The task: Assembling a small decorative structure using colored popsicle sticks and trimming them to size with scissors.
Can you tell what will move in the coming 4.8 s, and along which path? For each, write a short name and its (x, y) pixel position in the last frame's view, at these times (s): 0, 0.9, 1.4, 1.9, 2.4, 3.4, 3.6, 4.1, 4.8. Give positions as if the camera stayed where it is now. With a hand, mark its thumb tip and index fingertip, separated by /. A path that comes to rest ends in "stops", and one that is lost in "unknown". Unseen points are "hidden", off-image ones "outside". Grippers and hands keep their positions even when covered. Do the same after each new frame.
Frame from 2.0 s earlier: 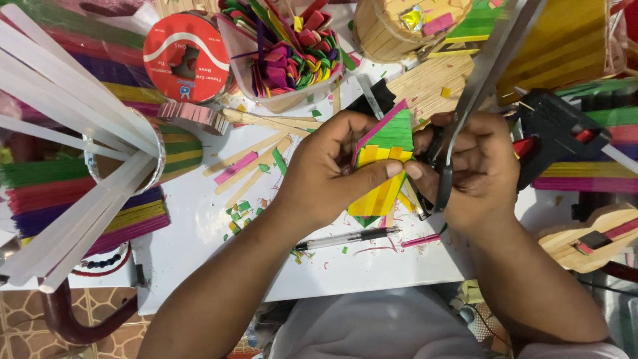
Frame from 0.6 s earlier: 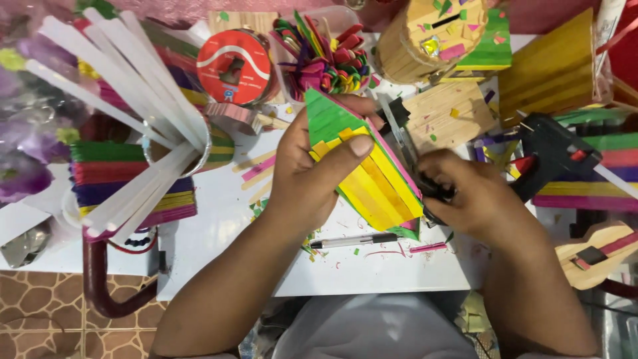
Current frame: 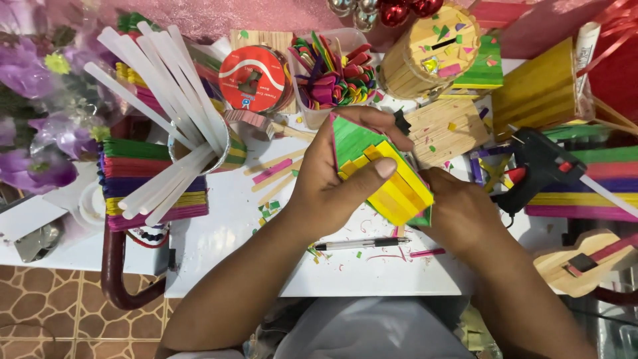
yellow and green popsicle stick structure: (383, 174) (392, 179) (407, 170) (389, 148) (390, 152) (401, 176) (399, 173) (400, 173) (392, 163)
small craft knife: (427, 208) (427, 208) (427, 208) (427, 208) (424, 206) (449, 169) (451, 171) (478, 161) (448, 190)
left hand: (389, 163)/(385, 122) (413, 174)/(420, 136) (415, 176)/(408, 143) (398, 154)/(387, 120) (398, 155)/(390, 116) (414, 174)/(411, 141) (413, 172)/(408, 138) (410, 168)/(407, 136) (391, 146)/(393, 127)
right hand: (405, 211)/(411, 184) (411, 228)/(409, 181) (420, 208)/(428, 184) (431, 197)/(440, 182) (410, 176)/(421, 169) (458, 189)/(456, 167) (462, 195)/(458, 173) (485, 186)/(477, 181) (409, 220)/(411, 207)

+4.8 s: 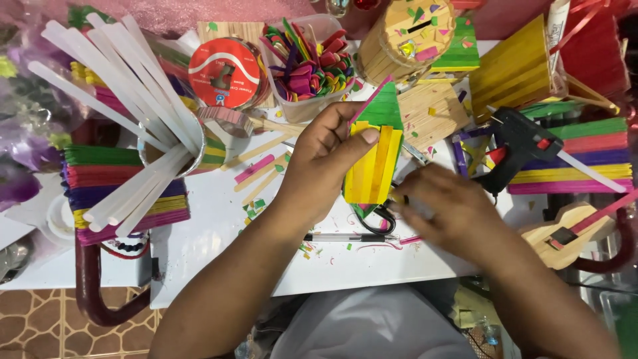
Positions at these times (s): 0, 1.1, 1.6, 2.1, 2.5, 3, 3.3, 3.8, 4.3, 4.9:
yellow and green popsicle stick structure: (375, 152) (387, 145) (386, 153) (385, 159) (387, 160) (386, 166) (383, 167) (387, 170) (392, 168) (389, 165)
black-handled scissors: (380, 214) (454, 189) (465, 195) (467, 187) (467, 190) (476, 195) (480, 195) (484, 197) (471, 194) (472, 190)
left hand: (373, 134)/(373, 114) (381, 143)/(365, 117) (377, 147)/(387, 128) (379, 148)/(383, 128) (380, 149)/(390, 132) (387, 157)/(399, 134) (386, 154)/(397, 136) (390, 160)/(396, 141) (394, 164)/(382, 147) (390, 154)/(392, 134)
right hand: (396, 207)/(397, 194) (460, 228)/(455, 177) (471, 225)/(468, 181) (499, 235)/(487, 185) (504, 235)/(488, 187) (511, 237)/(496, 192) (508, 233)/(497, 185) (517, 235)/(501, 188) (506, 230)/(491, 188) (506, 231)/(496, 187)

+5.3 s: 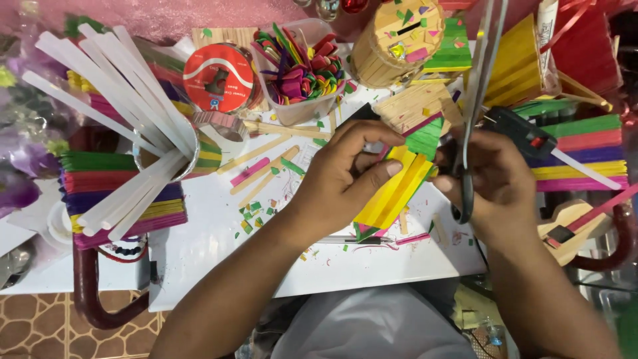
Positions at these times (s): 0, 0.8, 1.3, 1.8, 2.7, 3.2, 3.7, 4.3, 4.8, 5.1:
yellow and green popsicle stick structure: (399, 179) (402, 175) (395, 179) (402, 169) (399, 155) (394, 153) (390, 149) (382, 140) (385, 142) (391, 149)
black-handled scissors: (471, 120) (465, 123) (451, 125) (472, 125) (466, 131) (437, 179) (454, 185) (462, 188) (459, 191) (446, 184)
left hand: (394, 162)/(401, 145) (388, 171)/(388, 153) (389, 175)/(381, 163) (394, 174)/(393, 137) (371, 150)/(395, 137) (366, 143)/(382, 142) (385, 160)/(385, 141) (373, 148)/(374, 136) (380, 153)/(377, 135) (389, 160)/(386, 143)
right hand: (437, 186)/(460, 140) (429, 175)/(459, 136) (420, 179)/(447, 143) (434, 170)/(470, 134) (430, 168)/(462, 130) (432, 223)/(452, 174) (448, 227)/(467, 182) (486, 223)/(486, 180) (477, 233)/(476, 185) (457, 221)/(464, 183)

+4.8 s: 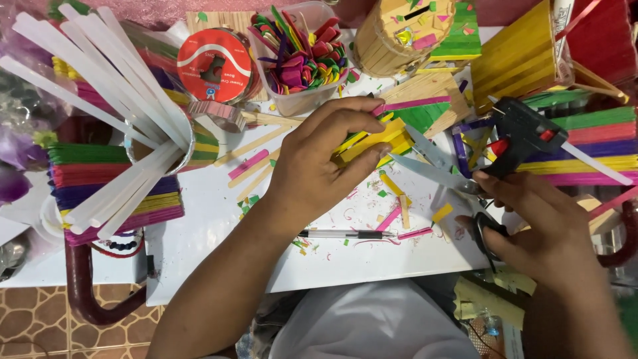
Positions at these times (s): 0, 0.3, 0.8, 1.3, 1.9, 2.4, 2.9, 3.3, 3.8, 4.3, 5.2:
yellow and green popsicle stick structure: (389, 134) (395, 142) (401, 146) (403, 149) (405, 149) (406, 150) (406, 153) (409, 151) (410, 154) (399, 152) (390, 161)
black-handled scissors: (464, 184) (450, 177) (441, 171) (444, 174) (444, 175) (445, 175) (442, 175) (462, 187) (475, 133) (457, 126) (460, 126)
left hand: (383, 146)/(380, 127) (393, 153)/(390, 135) (399, 159)/(395, 146) (401, 162)/(395, 150) (402, 164)/(397, 150) (403, 165)/(401, 150) (402, 162)/(401, 152) (397, 161)/(396, 148) (399, 159)/(387, 132) (396, 152)/(396, 120) (403, 164)/(391, 119)
right hand: (481, 228)/(482, 178) (460, 215)/(469, 177) (437, 209)/(456, 166) (439, 210)/(457, 164) (436, 212)/(456, 164) (431, 217)/(456, 166) (430, 219)/(454, 167) (440, 223)/(470, 177) (434, 186)/(473, 147) (416, 165)/(453, 130) (421, 175)/(452, 134)

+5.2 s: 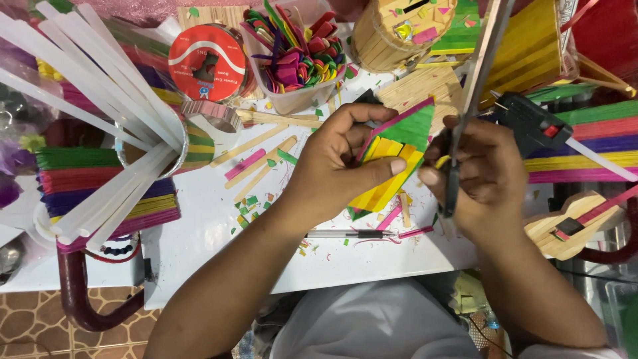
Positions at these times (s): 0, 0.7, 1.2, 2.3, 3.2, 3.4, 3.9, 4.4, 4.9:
black-handled scissors: (463, 125) (454, 175) (456, 183) (457, 186) (472, 155) (438, 163) (427, 179) (416, 191) (416, 191)
left hand: (404, 165)/(392, 118) (392, 168)/(384, 115) (392, 176)/(391, 119) (399, 178)/(391, 127) (389, 157)/(383, 103) (389, 153)/(383, 110) (392, 159)/(386, 114) (398, 157)/(392, 120) (400, 159)/(392, 128)
right hand: (423, 175)/(455, 132) (481, 213)/(476, 167) (478, 221)/(476, 171) (488, 219)/(477, 178) (465, 197)/(494, 154) (442, 190)/(447, 165) (429, 186)/(430, 156) (416, 165)/(425, 129) (411, 155)/(423, 139)

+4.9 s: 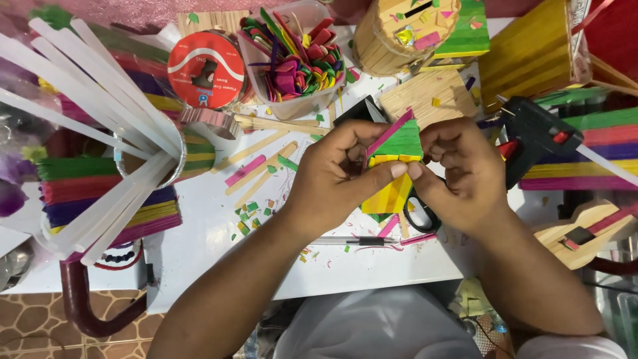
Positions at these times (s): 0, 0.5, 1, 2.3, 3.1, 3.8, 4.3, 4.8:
yellow and green popsicle stick structure: (392, 168) (404, 163) (407, 168) (402, 169) (400, 169) (397, 172) (393, 174) (392, 173)
left hand: (401, 170)/(393, 138) (393, 163)/(393, 131) (396, 167)/(397, 152) (391, 162)/(397, 152) (396, 165)/(395, 159) (387, 164)/(390, 134) (394, 168)/(394, 140) (402, 170)/(386, 138)
right hand: (413, 164)/(426, 147) (417, 168)/(433, 139) (410, 172)/(421, 151) (405, 167)/(415, 150) (409, 169)/(423, 154) (405, 176)/(428, 117) (409, 173)/(423, 120) (407, 174)/(416, 125)

